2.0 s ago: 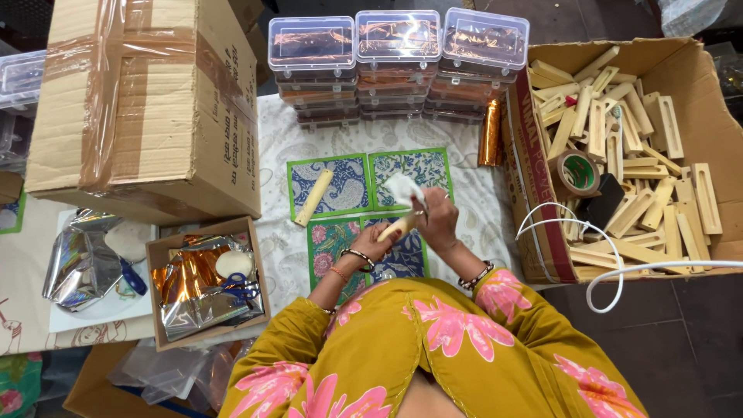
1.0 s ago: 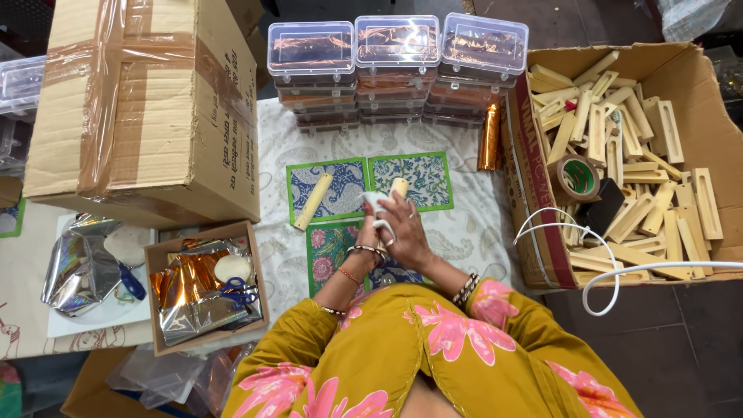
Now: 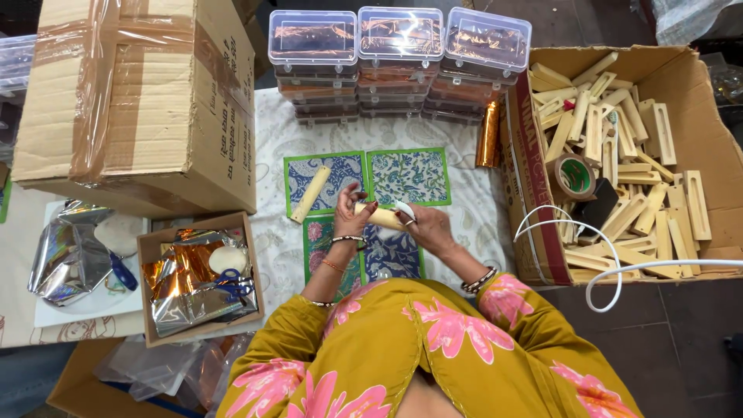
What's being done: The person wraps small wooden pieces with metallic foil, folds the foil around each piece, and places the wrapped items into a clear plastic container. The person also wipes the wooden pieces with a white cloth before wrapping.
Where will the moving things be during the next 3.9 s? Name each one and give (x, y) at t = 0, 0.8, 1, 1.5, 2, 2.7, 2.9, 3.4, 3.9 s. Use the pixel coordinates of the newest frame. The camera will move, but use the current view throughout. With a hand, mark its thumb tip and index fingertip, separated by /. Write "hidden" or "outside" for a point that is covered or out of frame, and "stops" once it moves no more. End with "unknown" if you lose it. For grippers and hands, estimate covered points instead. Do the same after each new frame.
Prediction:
pale wooden piece: (381, 216) (395, 221) (387, 201) (412, 206) (387, 201) (407, 205) (398, 221) (402, 211) (406, 156)
white cloth: (398, 221) (410, 189) (414, 181) (430, 162) (406, 208) (380, 207) (396, 192) (388, 200) (416, 156)
left hand: (375, 204)/(360, 185) (393, 238)/(386, 236) (378, 212)/(382, 221) (396, 219)/(401, 226) (396, 218)/(382, 184) (377, 203)/(393, 207) (389, 207)/(396, 223) (380, 203)/(386, 221) (390, 177)/(391, 181)
right hand: (397, 214)/(403, 214) (418, 187)/(420, 189) (416, 191)/(421, 181) (446, 163)/(434, 173) (403, 210)/(408, 219) (400, 217)/(400, 194) (403, 194)/(409, 187) (394, 203)/(394, 202) (400, 164)/(405, 157)

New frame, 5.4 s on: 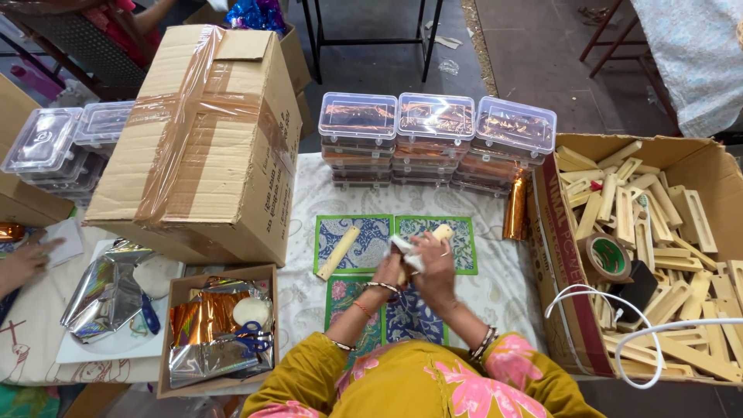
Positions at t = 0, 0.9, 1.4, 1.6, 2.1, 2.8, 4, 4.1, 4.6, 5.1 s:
pale wooden piece: (423, 252) (399, 259) (410, 265) (426, 267) (415, 263) (412, 238) (415, 284) (408, 276) (349, 253) (344, 246)
pale wooden piece: (338, 252) (338, 252) (338, 252) (338, 252) (338, 252) (338, 252) (338, 252) (338, 252) (338, 252) (352, 244)
white cloth: (407, 252) (417, 263) (452, 242) (395, 270) (459, 246) (395, 249) (429, 243) (446, 243) (452, 268) (455, 268)
left hand: (395, 245)/(411, 264) (408, 270)/(402, 234) (404, 288)/(389, 283) (413, 296)/(401, 281) (415, 292)/(403, 288) (428, 295)/(417, 283) (409, 309)/(397, 299) (402, 301)/(393, 292) (339, 272)/(328, 259) (334, 267)/(329, 261)
right hand: (414, 252)/(419, 242) (417, 263)/(417, 270) (453, 244)/(460, 250) (406, 277)/(406, 268) (469, 246)/(450, 247) (415, 253)/(407, 254) (438, 249)/(442, 250) (455, 248)/(457, 250) (460, 282)/(471, 267) (467, 286)/(479, 265)

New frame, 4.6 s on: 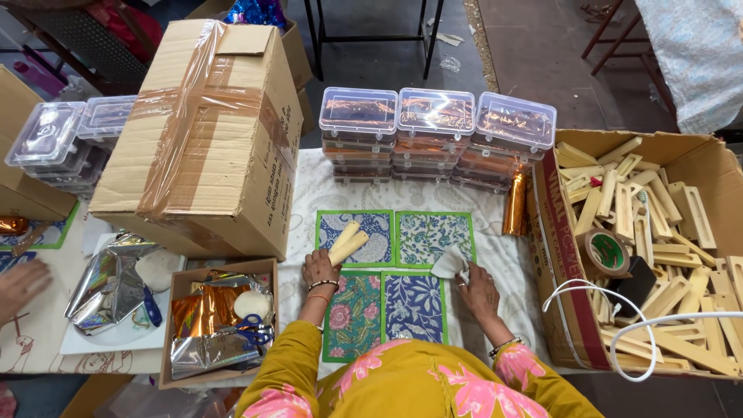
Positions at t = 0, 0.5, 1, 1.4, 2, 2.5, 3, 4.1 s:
pale wooden piece: (348, 248) (343, 242) (399, 276) (365, 280) (367, 278) (368, 275) (356, 261) (402, 269)
pale wooden piece: (341, 240) (354, 240) (425, 286) (389, 289) (374, 286) (364, 282) (348, 266) (394, 270)
white cloth: (450, 264) (453, 264) (456, 264) (476, 243) hidden hidden hidden hidden
left hand: (338, 268)/(327, 255) (333, 263)/(329, 256) (405, 299)/(395, 292) (372, 302)/(363, 296) (376, 302)/(368, 289) (375, 300)/(372, 287) (365, 282)/(355, 274) (404, 290)/(397, 280)
right hand: (458, 278)/(470, 263) (465, 282)/(477, 261) (462, 296)/(455, 282) (497, 261)/(491, 252) (562, 245)/(566, 269) (570, 242)/(584, 245) (562, 245)/(580, 244) (404, 279)/(397, 280)

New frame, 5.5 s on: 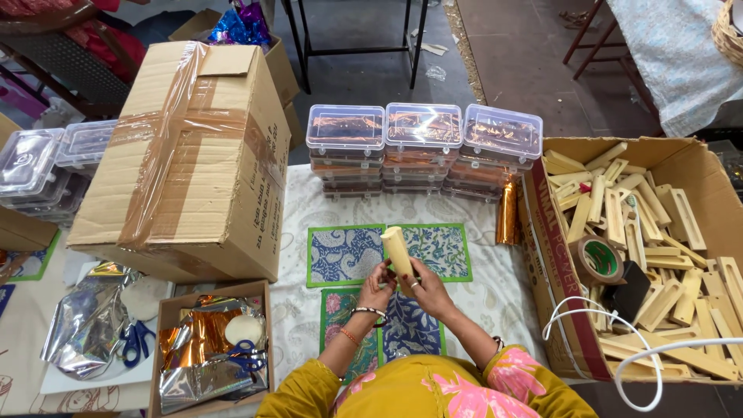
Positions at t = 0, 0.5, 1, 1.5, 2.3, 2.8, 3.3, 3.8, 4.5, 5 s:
pale wooden piece: (397, 252) (400, 290) (404, 294) (398, 305) stops
pale wooden piece: (395, 254) (400, 292) (404, 296) (398, 308) stops
copper and silver foil sheet: (200, 341) (200, 341) (200, 341) (200, 341) (200, 341) (190, 333) (187, 337) (173, 341) (332, 257) (342, 261)
left hand: (394, 281)/(390, 259) (395, 300)/(395, 278) (393, 300)/(394, 283) (390, 311)/(386, 290) (214, 343)/(200, 340) (222, 338)/(207, 331) (220, 338)/(211, 337) (199, 326)/(190, 334) (324, 258)/(335, 252) (381, 276)/(377, 269)
right hand: (405, 278)/(401, 260) (419, 301)/(409, 281) (416, 298)/(422, 277) (415, 312)/(408, 293) stops

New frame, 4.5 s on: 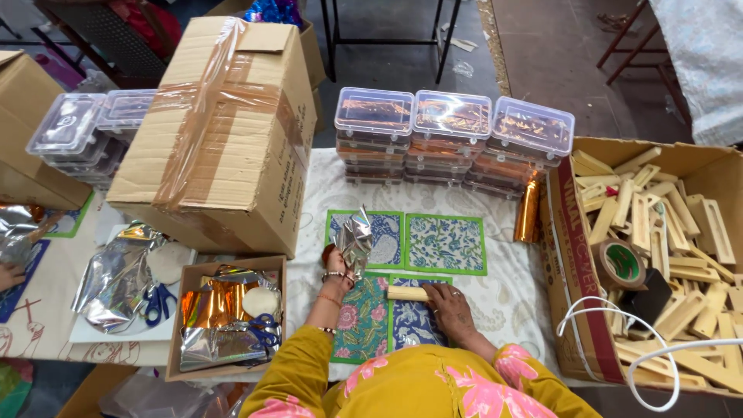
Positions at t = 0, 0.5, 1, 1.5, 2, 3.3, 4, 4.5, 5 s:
pale wooden piece: (411, 294) (411, 294) (415, 285) (449, 261) (450, 260) (415, 250) (410, 250) (456, 228) (443, 245)
pale wooden piece: (411, 296) (411, 296) (415, 288) (447, 263) (449, 262) (414, 252) (409, 252) (454, 228) (442, 247)
copper and silver foil sheet: (354, 240) (363, 245) (358, 242) (359, 248) (391, 246) (375, 233) (401, 205) (413, 227) (412, 231)
left hand: (343, 243)/(355, 238) (398, 265)/(395, 259) (389, 279)/(384, 253) (390, 273)/(382, 257) (404, 271)/(409, 261) (372, 250)/(370, 243) (402, 234)/(414, 232) (409, 236)/(422, 238) (399, 262)/(386, 248)
right hand: (429, 303)/(424, 285) (429, 302)/(424, 283) (436, 300)/(429, 280) (462, 278)/(465, 263) (452, 271)/(449, 265) (426, 271)/(424, 252) (417, 271)/(415, 255) (464, 234)/(446, 229) (445, 252)/(440, 252)

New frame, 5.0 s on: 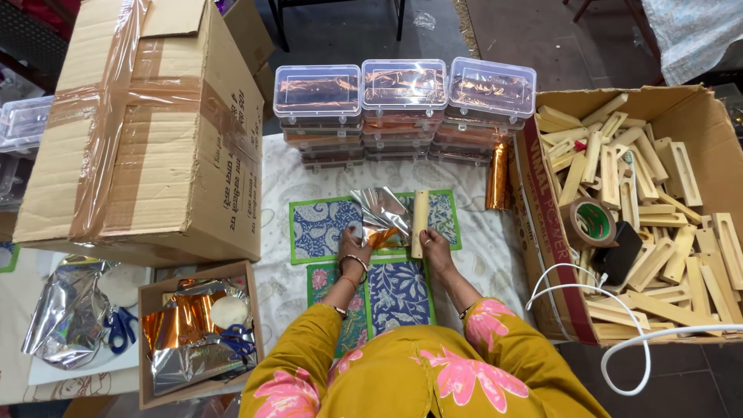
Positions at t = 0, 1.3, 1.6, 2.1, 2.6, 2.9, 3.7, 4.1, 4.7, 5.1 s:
pale wooden piece: (419, 223) (404, 224) (411, 217) (411, 217) (410, 220) (412, 221) (414, 217) (390, 206) (382, 219) (397, 213)
pale wooden piece: (418, 225) (401, 226) (409, 221) (409, 220) (408, 223) (409, 223) (411, 219) (388, 209) (380, 221) (396, 216)
copper and silver foil sheet: (382, 217) (391, 217) (397, 219) (385, 219) (379, 221) (381, 215) (376, 217) (371, 233) (365, 235) (371, 230)
left hand: (375, 246)/(362, 233) (389, 267)/(388, 254) (392, 267)/(392, 243) (394, 259)/(392, 252) (382, 246)/(397, 240) (394, 244)/(388, 237) (387, 262)/(391, 257) (383, 272)/(389, 267) (383, 279)/(386, 274) (384, 276)/(382, 253)
right hand: (422, 230)/(417, 231) (416, 236)/(419, 227) (423, 234)/(427, 222) (426, 232)/(428, 221) (423, 235)/(425, 222) (424, 236)/(426, 225) (427, 234)/(430, 223) (402, 222)/(404, 209) (387, 229)/(382, 224) (402, 223)/(394, 220)

